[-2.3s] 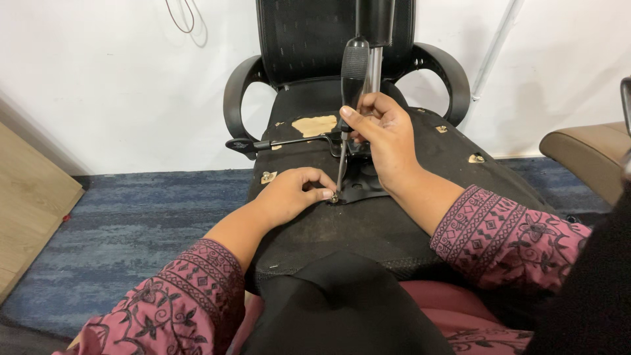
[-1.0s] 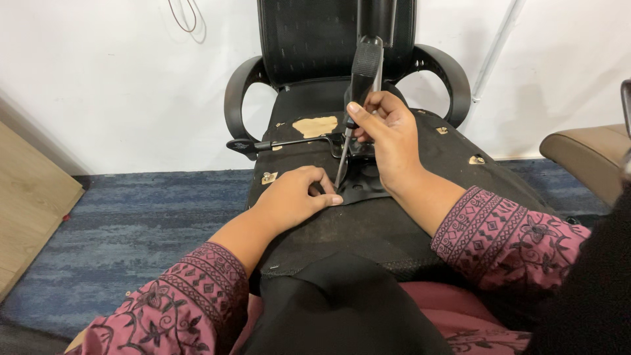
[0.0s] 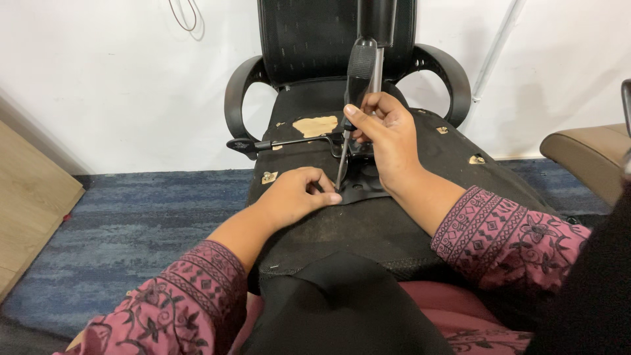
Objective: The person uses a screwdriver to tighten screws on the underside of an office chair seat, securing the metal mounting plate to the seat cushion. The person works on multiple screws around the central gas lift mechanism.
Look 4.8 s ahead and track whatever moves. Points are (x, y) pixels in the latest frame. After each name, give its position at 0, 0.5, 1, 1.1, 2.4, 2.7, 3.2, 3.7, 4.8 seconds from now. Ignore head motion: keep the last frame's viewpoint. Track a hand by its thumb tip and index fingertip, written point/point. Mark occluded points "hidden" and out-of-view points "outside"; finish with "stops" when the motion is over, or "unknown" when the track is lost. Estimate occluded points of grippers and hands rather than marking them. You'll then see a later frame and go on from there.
black-handled screwdriver: (352, 111) (351, 113) (356, 111) (357, 113) (352, 112) (354, 114) (353, 112) (349, 114) (337, 118)
right hand: (350, 109)/(358, 111) (348, 109)/(356, 114) (356, 106)/(361, 109) (356, 105)/(362, 110) (351, 108)/(359, 113) (353, 107)/(360, 112) (352, 107)/(360, 111) (348, 108)/(355, 108) (335, 125)/(338, 111)

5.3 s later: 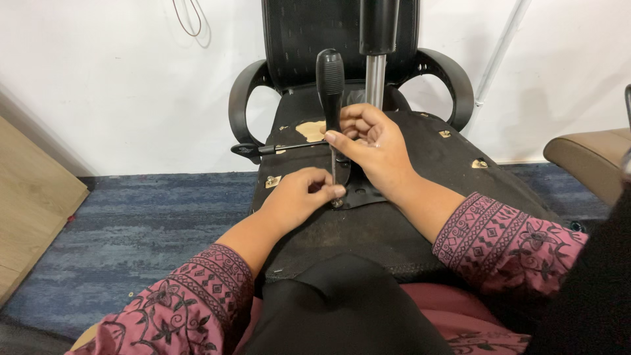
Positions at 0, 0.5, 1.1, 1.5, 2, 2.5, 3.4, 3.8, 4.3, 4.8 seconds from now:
black-handled screwdriver: (332, 125) (319, 130) (321, 130) (327, 130) (320, 131) (304, 132) (307, 133) stops
left hand: (342, 191)/(329, 197) (320, 150)/(337, 146) (317, 149)/(335, 148) (326, 156)/(332, 150) (326, 156)/(334, 146) (314, 154)/(316, 146) stops
right hand: (332, 136)/(334, 118) (330, 131)/(311, 123) (329, 135)/(320, 130) (323, 136)/(319, 126) (323, 138)/(317, 136) (325, 186)/(333, 179) (329, 207)/(329, 202) (325, 210)/(334, 199) (327, 208)/(327, 199) (329, 206)/(324, 199)

